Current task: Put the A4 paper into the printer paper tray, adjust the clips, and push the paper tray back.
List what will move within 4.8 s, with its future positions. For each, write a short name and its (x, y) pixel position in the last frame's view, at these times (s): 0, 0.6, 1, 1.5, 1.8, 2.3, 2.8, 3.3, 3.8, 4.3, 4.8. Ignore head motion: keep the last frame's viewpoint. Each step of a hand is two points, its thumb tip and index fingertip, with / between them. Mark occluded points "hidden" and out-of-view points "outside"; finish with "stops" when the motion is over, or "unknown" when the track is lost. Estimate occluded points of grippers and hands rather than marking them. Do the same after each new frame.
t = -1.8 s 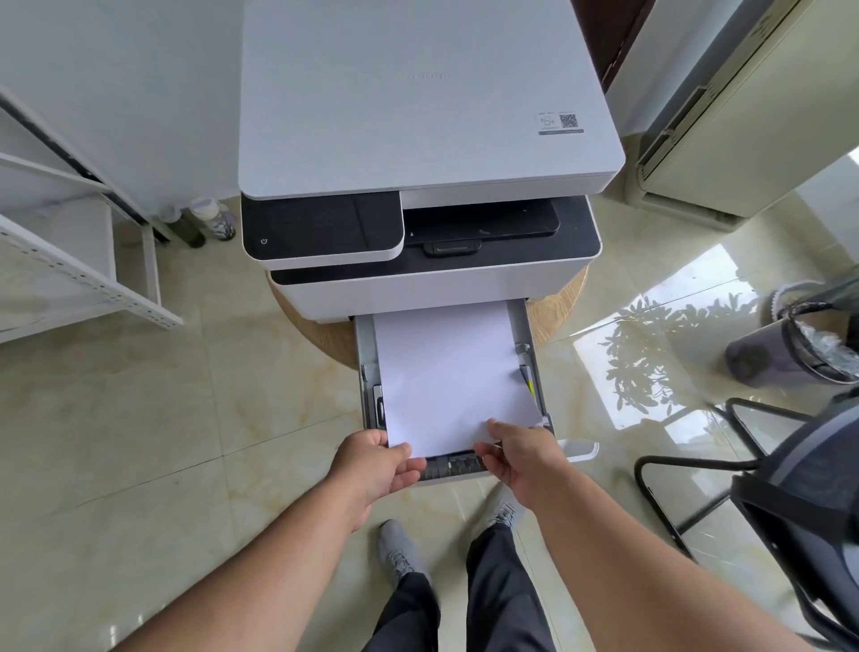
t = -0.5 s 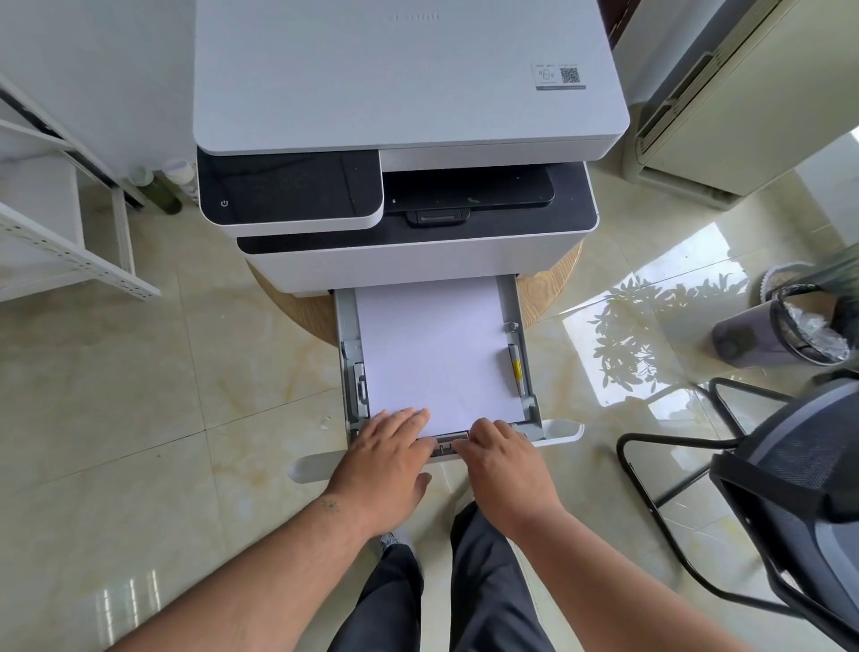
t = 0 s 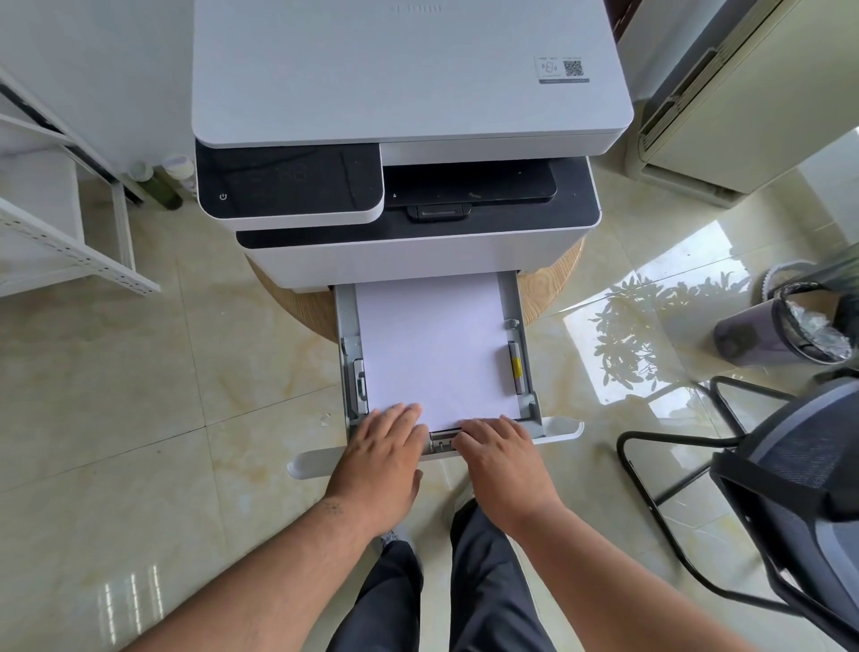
left hand: (407, 487)/(416, 443) (403, 457)/(383, 439) (395, 470)/(376, 449) (373, 487)/(363, 443) (352, 403)/(348, 383) (357, 384)/(359, 392) (360, 382)/(360, 392) (366, 417)/(356, 398) (398, 446)/(342, 390) (375, 459)/(336, 395) (375, 452)/(343, 397)
right hand: (487, 484)/(465, 463) (488, 485)/(467, 447) (483, 471)/(467, 439) (505, 455)/(501, 426) (549, 389)/(544, 375) (527, 375)/(528, 393) (527, 371)/(530, 390) (528, 390)/(536, 405) (534, 440)/(550, 402) (562, 434)/(545, 400) (557, 423)/(542, 381)

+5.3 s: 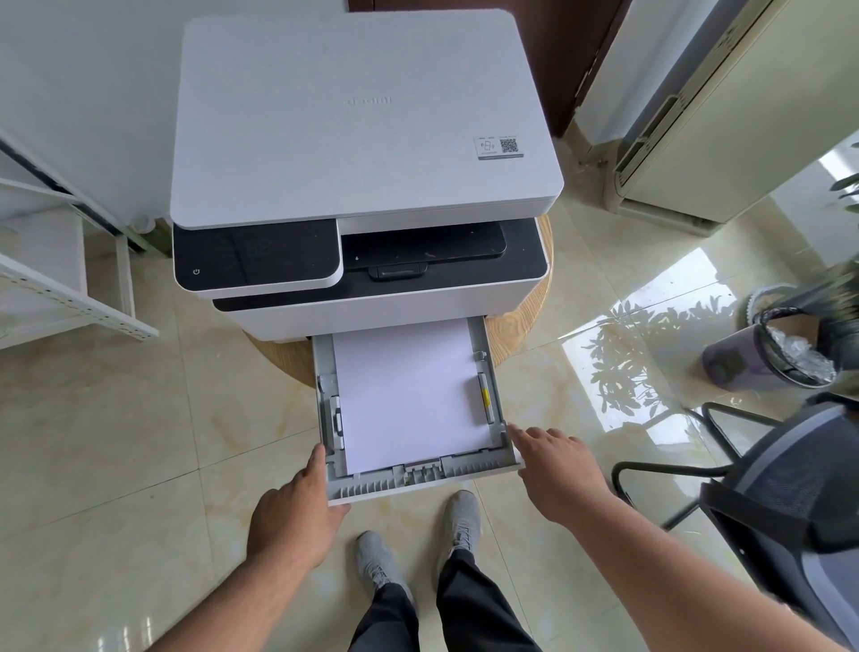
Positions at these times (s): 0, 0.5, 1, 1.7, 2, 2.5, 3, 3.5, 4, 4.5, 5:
white A4 paper stack: (411, 393) (411, 393) (411, 393) (411, 393) (411, 393) (407, 373) (404, 364) (404, 355) (404, 346) (402, 338) (399, 332)
gray printer paper tray: (413, 413) (412, 412) (412, 411) (413, 411) (412, 410) (409, 391) (406, 383) (406, 371) (403, 357) (401, 348) (399, 341)
left hand: (350, 490)/(321, 436) (347, 485)/(316, 430) (348, 486)/(318, 430) (349, 482)/(316, 425) (348, 483)/(318, 425) (342, 452)/(311, 399) (340, 438)/(309, 389) (339, 413)/(307, 368) (314, 397)/(259, 353) (316, 377)/(254, 326) (314, 358)/(261, 325)
right hand: (527, 457)/(510, 414) (524, 457)/(508, 412) (524, 457)/(509, 411) (525, 453)/(510, 407) (522, 452)/(510, 406) (516, 426)/(503, 387) (514, 413)/(502, 378) (502, 390)/(496, 352) (491, 370)/(523, 319) (486, 354)/(516, 305) (481, 340)/(516, 306)

